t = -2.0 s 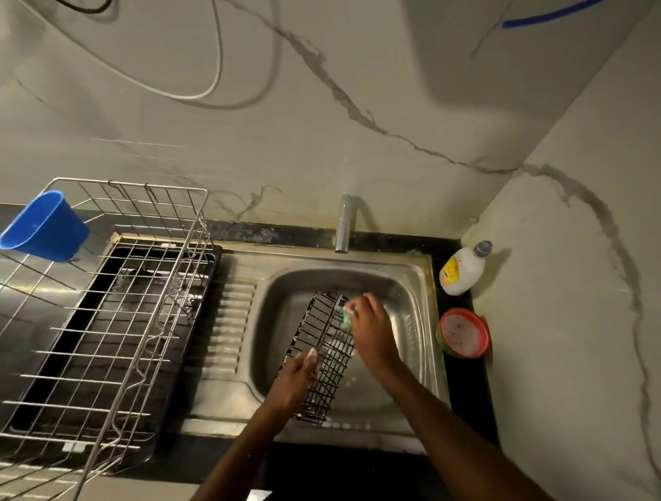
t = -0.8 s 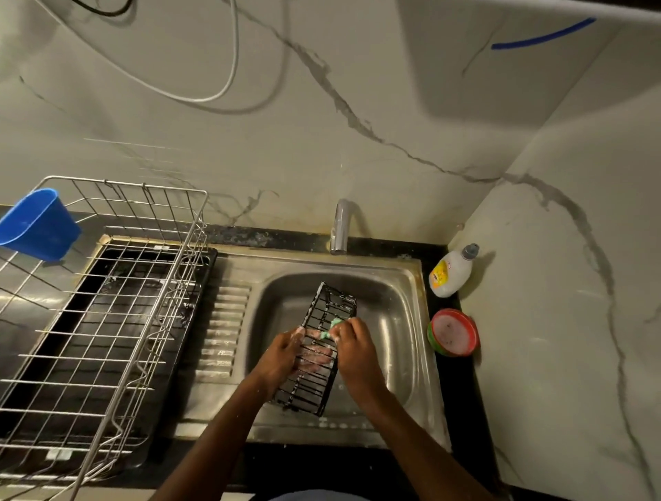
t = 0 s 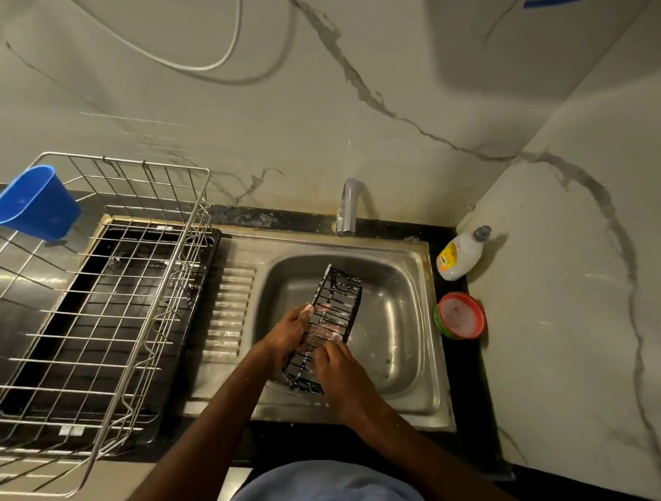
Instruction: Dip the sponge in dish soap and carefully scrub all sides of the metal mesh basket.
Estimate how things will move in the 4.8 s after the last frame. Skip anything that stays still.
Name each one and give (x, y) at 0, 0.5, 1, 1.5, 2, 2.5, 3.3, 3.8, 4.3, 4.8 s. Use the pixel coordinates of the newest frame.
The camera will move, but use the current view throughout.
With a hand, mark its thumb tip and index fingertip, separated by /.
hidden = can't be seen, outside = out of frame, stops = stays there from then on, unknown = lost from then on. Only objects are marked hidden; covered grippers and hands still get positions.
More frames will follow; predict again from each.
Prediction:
black wire mesh basket: (323, 326) (320, 331) (324, 324) (318, 329) (320, 331) (320, 327) (316, 327) (314, 327) (321, 336) (313, 337)
green sponge: (337, 285) (336, 271) (344, 293) (354, 318) (341, 273) hidden hidden hidden (329, 278) (346, 290)
left hand: (312, 306)/(327, 310) (308, 308)/(326, 315) (308, 308)/(325, 323) (306, 306)/(320, 320) (310, 307)/(326, 320) (309, 306)/(320, 323) (303, 309)/(312, 327) (297, 312)/(303, 325) (308, 320)/(310, 334) (305, 315)/(317, 322)
right hand: (319, 381)/(315, 365) (346, 267)/(350, 262) (310, 362)/(302, 354) (364, 316)/(357, 311) (345, 277)/(345, 267) (330, 355)/(318, 340) (334, 399)/(324, 392) (365, 385)/(346, 372) (337, 279)/(331, 265) (345, 289)/(342, 285)

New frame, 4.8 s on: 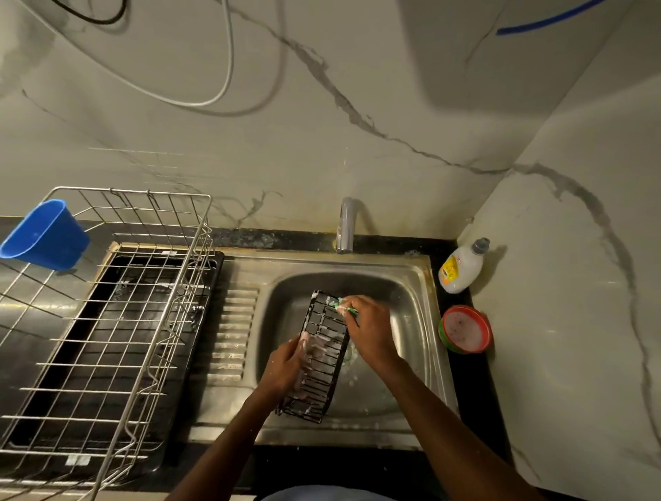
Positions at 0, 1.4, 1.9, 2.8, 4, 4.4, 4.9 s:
black wire mesh basket: (315, 357) (348, 350) (343, 349) (346, 331) (350, 342) stops
green sponge: (346, 308) (460, 324) (427, 323) (367, 320) (380, 298) (459, 313) (411, 310)
left hand: (306, 335)/(318, 342) (346, 318)/(338, 326) (336, 308)/(347, 326) (316, 322)/(330, 341) (342, 375)/(352, 335) (330, 380)/(342, 336) (322, 380)/(350, 327)
right hand: (345, 307)/(342, 303) (456, 330)/(459, 322) (349, 329)/(334, 310) (372, 323)/(367, 315) (386, 297)/(378, 299) (457, 315)/(461, 306) (414, 307)/(411, 306)

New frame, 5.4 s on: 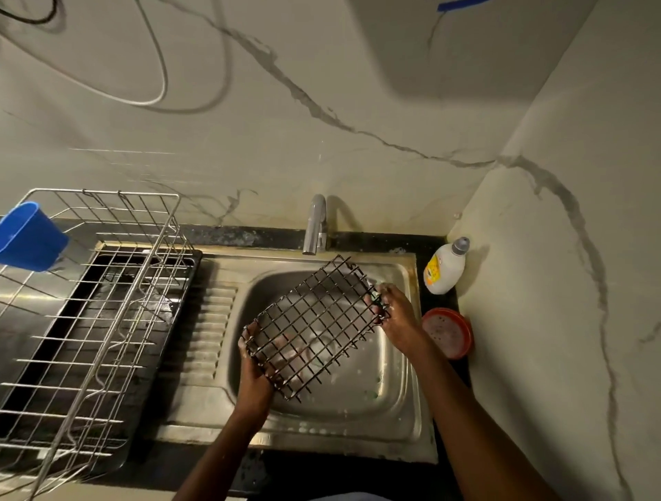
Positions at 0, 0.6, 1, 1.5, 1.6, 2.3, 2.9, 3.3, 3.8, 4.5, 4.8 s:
black wire mesh basket: (316, 327) (322, 329) (322, 320) (328, 327) (328, 326) (320, 326) (323, 336) (323, 335) (328, 344) (320, 337) (327, 327)
green sponge: (380, 301) (388, 307) hidden hidden hidden (437, 318) (409, 310) (387, 303) (329, 302) (352, 284) (273, 343)
left hand: (279, 366)/(262, 335) (272, 345)/(278, 337) (255, 347)/(259, 336) (282, 352)/(285, 342) (289, 357)/(287, 339) (276, 361)/(280, 354) (290, 360)/(288, 356) (290, 360)/(286, 360) (302, 364)/(294, 368) (291, 359)/(285, 361) (292, 354)/(288, 353)
right hand: (378, 289)/(374, 289) (387, 297)/(382, 295) (389, 301)/(388, 298) (392, 303)/(389, 302) (392, 302)/(391, 302) (430, 316)/(438, 313) (433, 335)/(431, 326) (391, 304)/(391, 299) (339, 314)/(330, 293) (352, 291)/(357, 283) (284, 358)/(272, 341)

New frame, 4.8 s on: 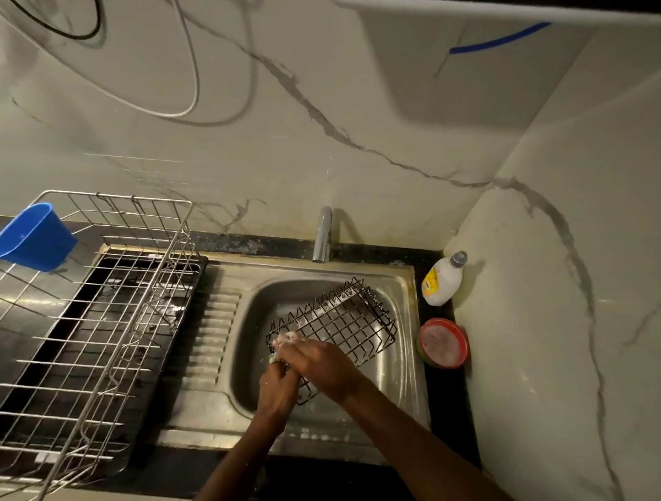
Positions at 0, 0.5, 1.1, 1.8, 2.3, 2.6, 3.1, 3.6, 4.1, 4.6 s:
black wire mesh basket: (333, 333) (325, 331) (326, 326) (318, 330) (319, 329) (321, 324) (321, 321) (317, 323) (316, 336) (325, 342)
green sponge: (281, 346) (280, 342) (277, 349) (328, 327) (369, 300) hidden hidden hidden (370, 306) (371, 299)
left hand: (298, 358)/(294, 357) (293, 352)/(289, 355) (295, 348)/(295, 346) (291, 351)/(284, 354) (293, 347)/(283, 350) (297, 341)/(288, 348) (292, 345)/(287, 357) (289, 343)/(287, 351) (291, 353)/(286, 359) (297, 359)/(286, 358)
right hand: (291, 361)/(280, 344) (285, 359)/(278, 342) (288, 361)/(281, 346) (333, 327)/(328, 317) (367, 302)/(372, 295) (298, 349)/(298, 348) (294, 344)/(295, 344) (311, 327)/(316, 337) (372, 305)/(375, 298) (370, 292)/(377, 278)

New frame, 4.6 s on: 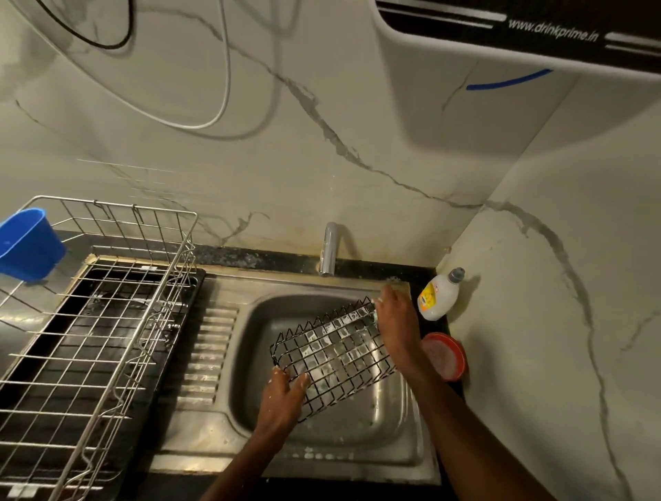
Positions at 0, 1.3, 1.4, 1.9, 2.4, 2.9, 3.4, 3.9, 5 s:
black wire mesh basket: (334, 355) (341, 357) (335, 352) (336, 360) (323, 365) (314, 353) (333, 361) (331, 357) (337, 375)
green sponge: (377, 313) (289, 334) (294, 359) (318, 323) (359, 311) (326, 343) (285, 384) hidden (353, 322)
left hand: (306, 373)/(294, 373) (309, 365)/(298, 373) (302, 366)/(294, 372) (299, 373)/(294, 375) (283, 374)/(281, 375) (274, 372)/(274, 375) (296, 380)/(295, 387) (294, 373)/(300, 386) (314, 398)/(301, 377)
right hand: (376, 305)/(382, 292) (294, 343)/(287, 323) (304, 365)/(292, 346) (322, 327)/(320, 313) (360, 312)/(358, 300) (393, 331)/(396, 325) (284, 391)/(274, 374) (313, 406)/(307, 385) (361, 325)/(358, 306)

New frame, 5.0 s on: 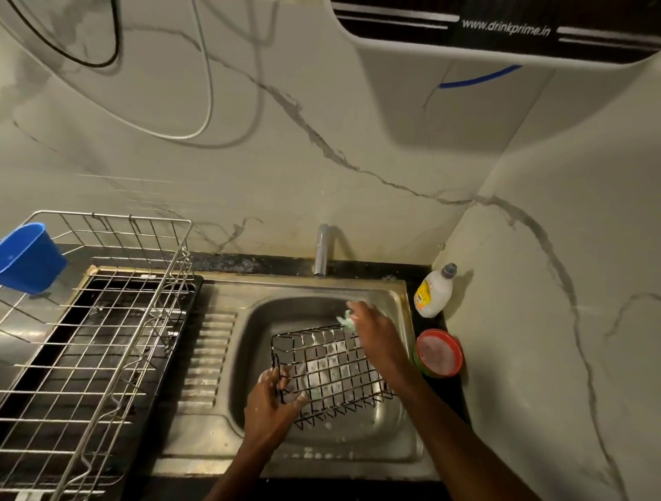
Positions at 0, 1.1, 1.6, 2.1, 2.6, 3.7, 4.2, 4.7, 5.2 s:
black wire mesh basket: (330, 373) (331, 368) (349, 396) (336, 381) (332, 358) (330, 367) (332, 361) (334, 356) (338, 348)
green sponge: (347, 321) (391, 325) (390, 325) (371, 312) (401, 332) (385, 348) (435, 350) hidden hidden
left hand: (308, 396)/(296, 377) (302, 400)/(268, 323) (321, 383)/(317, 398) (343, 340)/(329, 368) (362, 395)/(353, 372) (292, 393)/(301, 401) unknown
right hand: (354, 323)/(351, 305) (402, 324)/(393, 322) (399, 321)/(393, 319) (380, 306)/(374, 303) (410, 328)/(403, 324) (381, 337)/(382, 354) (437, 351)/(440, 346) (431, 351)/(426, 346) (425, 351)/(421, 348)

